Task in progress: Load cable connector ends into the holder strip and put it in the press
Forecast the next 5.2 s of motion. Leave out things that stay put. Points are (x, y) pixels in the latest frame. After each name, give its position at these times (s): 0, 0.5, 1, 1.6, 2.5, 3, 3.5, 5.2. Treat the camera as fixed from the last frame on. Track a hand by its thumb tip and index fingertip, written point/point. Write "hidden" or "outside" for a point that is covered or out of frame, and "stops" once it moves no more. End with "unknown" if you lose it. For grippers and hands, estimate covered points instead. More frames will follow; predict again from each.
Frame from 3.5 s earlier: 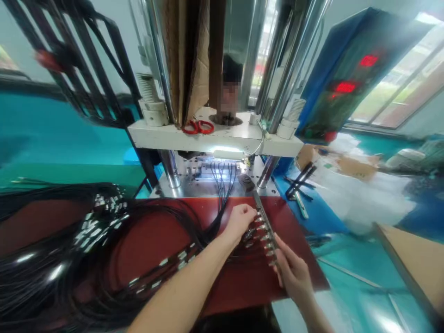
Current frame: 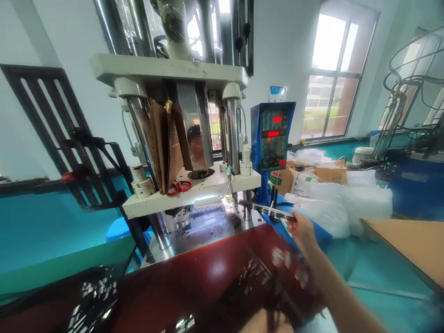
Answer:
metal holder strip: (283, 289) (283, 289) (283, 289) (283, 289) (283, 289) (283, 289) (283, 289) (218, 207)
metal holder strip: (269, 211) (292, 251) (279, 250) (273, 245) (250, 246) (250, 246) (274, 251) (276, 250)
bunch of black cables: (243, 287) (243, 287) (243, 287) (243, 287) (243, 287) (243, 287) (243, 287) (196, 235)
bunch of black cables: hidden (261, 233) (266, 234) (243, 222) outside hidden hidden hidden
right hand: (291, 213)/(290, 216) (312, 258)/(310, 256) (283, 256)/(282, 254) (294, 275)/(289, 251) (231, 292)/(222, 286) (228, 302)/(216, 297) (291, 264)/(295, 257) (232, 208)/(228, 206)

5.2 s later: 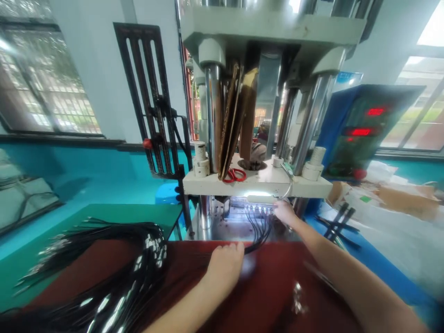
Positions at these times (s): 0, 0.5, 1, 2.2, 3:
bunch of black cables: (255, 239) (245, 217) (248, 216) (246, 225) (247, 226)
left hand: (233, 254)/(237, 255) (236, 227)/(238, 228) (246, 225)/(245, 219) (239, 217)/(250, 211) (243, 217)/(249, 208)

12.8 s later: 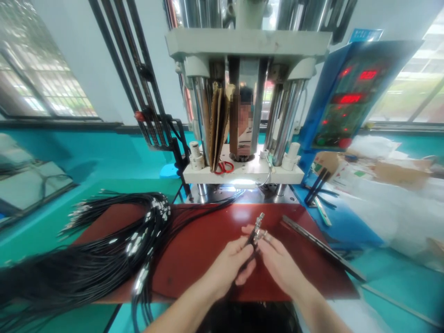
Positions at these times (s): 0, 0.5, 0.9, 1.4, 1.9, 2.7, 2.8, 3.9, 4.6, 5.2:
metal holder strip: (323, 247) (323, 247) hidden hidden hidden (264, 243) (264, 243) (261, 244) (264, 248) (267, 249)
bunch of black cables: (253, 238) (263, 247) (267, 236) (263, 236) (251, 244) (257, 261) (257, 262) (255, 257) (253, 254) (246, 253)
left hand: (256, 248)/(258, 255) (268, 242)/(274, 249) (265, 239)/(275, 241) (257, 248)/(258, 252) (256, 254)/(251, 263) (271, 269)/(266, 277) (272, 270)/(267, 275) (268, 263)/(264, 269) (265, 259)/(260, 263) (254, 239)/(250, 244)
right hand: (261, 235)/(251, 225) (250, 228)/(241, 225) (247, 227)/(236, 222) unknown

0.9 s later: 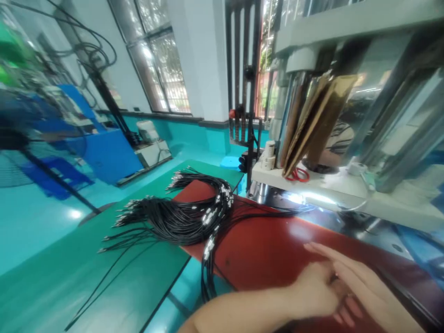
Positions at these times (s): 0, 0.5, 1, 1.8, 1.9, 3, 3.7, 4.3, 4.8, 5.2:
metal holder strip: hidden hidden hidden (333, 285) (331, 285) (326, 283) (331, 291) (336, 295) (328, 295) (335, 296)
bunch of black cables: (334, 277) (328, 273) (309, 275) (314, 300) (313, 299) (312, 293) (310, 288) (300, 280) (301, 290) (297, 286)
left hand: (350, 288)/(367, 299) (335, 293)/(332, 297) (334, 300)/(322, 305) outside outside (353, 325)/(344, 327) (346, 314)/(335, 314) (332, 278)/(321, 280) (339, 305)/(327, 303) (326, 275)/(317, 278)

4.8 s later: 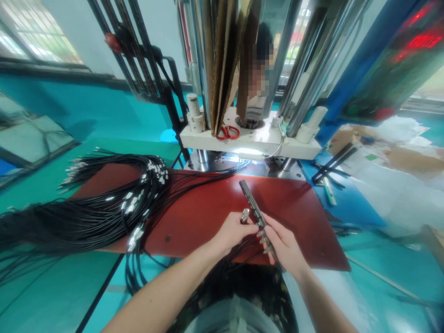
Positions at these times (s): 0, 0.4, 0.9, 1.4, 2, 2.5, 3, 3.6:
bunch of black cables: (244, 228) (240, 227) (242, 231) (241, 231) (236, 236) (236, 238) (236, 239) (238, 235)
left hand: (259, 228)/(252, 230) (250, 211)/(247, 215) (255, 222)/(248, 225) (252, 219)/(243, 223) (247, 212)/(238, 217) (242, 207)/(240, 214) (241, 207)/(236, 215) (243, 201)/(240, 211)

